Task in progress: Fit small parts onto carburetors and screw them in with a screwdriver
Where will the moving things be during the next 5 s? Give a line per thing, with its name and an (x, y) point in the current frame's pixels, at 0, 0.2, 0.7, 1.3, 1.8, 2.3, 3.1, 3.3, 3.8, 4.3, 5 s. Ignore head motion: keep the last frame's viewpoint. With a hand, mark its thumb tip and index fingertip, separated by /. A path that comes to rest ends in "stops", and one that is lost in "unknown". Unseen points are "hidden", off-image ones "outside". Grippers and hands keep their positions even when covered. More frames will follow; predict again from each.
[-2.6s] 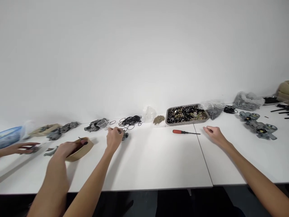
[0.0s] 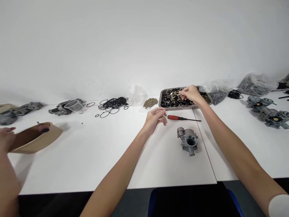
grey metal carburetor: (188, 140) (188, 140) (188, 140) (188, 147) (188, 147) (188, 149) (189, 150) (189, 150) (187, 148) stops
red-handled screwdriver: (182, 119) (182, 119) (182, 119) (182, 119) (182, 119) (182, 119) (182, 119) (182, 119) (182, 118) (143, 107) (132, 107)
brass shaft with black lever: (180, 95) (168, 102) (157, 106) (168, 140) (168, 143) (180, 149) (181, 151) stops
left hand: (168, 110)/(166, 111) (166, 105)/(163, 108) (160, 108)/(155, 107) (170, 140)/(167, 136) (169, 144)/(167, 140) (179, 149)/(180, 146) (178, 151)/(180, 150) (178, 153)/(180, 152) (176, 118)/(178, 116) (137, 100)/(136, 104) (128, 101)/(128, 104)
right hand: (179, 93)/(180, 97) (168, 98)/(170, 102) (168, 110)/(170, 112) (174, 134)/(175, 139) (173, 134)/(176, 140) (173, 136)/(176, 142) (173, 138)/(176, 144) (173, 138)/(176, 144) (178, 124)/(177, 130) (185, 113)/(183, 119) (193, 103)/(192, 101)

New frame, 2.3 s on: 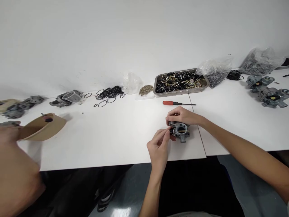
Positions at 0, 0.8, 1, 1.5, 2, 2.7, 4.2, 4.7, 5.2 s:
red-handled screwdriver: (177, 104) (177, 104) (177, 104) (177, 103) (135, 93) (124, 93) (139, 94) (141, 95) (149, 99)
left hand: (170, 130)/(173, 128) (169, 133)/(171, 132) (170, 134)/(172, 134) (171, 104)/(172, 101) (128, 85)/(128, 90) (120, 87)/(120, 91) (131, 85)/(131, 91) (133, 86)/(133, 92) (141, 87)/(144, 94)
right hand: (166, 119)/(169, 125) (164, 121)/(169, 126) (165, 121)/(169, 127) (169, 108)/(170, 114) (177, 97)/(177, 103) (189, 87)/(188, 85) (179, 129)/(177, 131) (177, 129)/(175, 130) (173, 111)/(174, 107)

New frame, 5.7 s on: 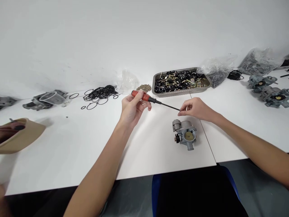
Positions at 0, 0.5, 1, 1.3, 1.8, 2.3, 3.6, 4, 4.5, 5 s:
red-handled screwdriver: (154, 101) (155, 102) (169, 86) (163, 73) (163, 85) (181, 101) (192, 105) (192, 106) (193, 105) (198, 106)
left hand: (145, 88)/(146, 95) (150, 91)/(149, 97) (177, 74)/(165, 78) (175, 55)/(170, 62) (176, 57)/(170, 73) (196, 89)/(191, 92) (202, 105)/(202, 44) (205, 106)/(203, 67) (201, 104)/(209, 53) (202, 103)/(211, 76)
right hand: (177, 115)/(180, 115) (177, 117)/(182, 117) (177, 118)/(184, 116) (181, 118)/(180, 115) (192, 153)/(174, 141) (191, 153)/(175, 141) unknown

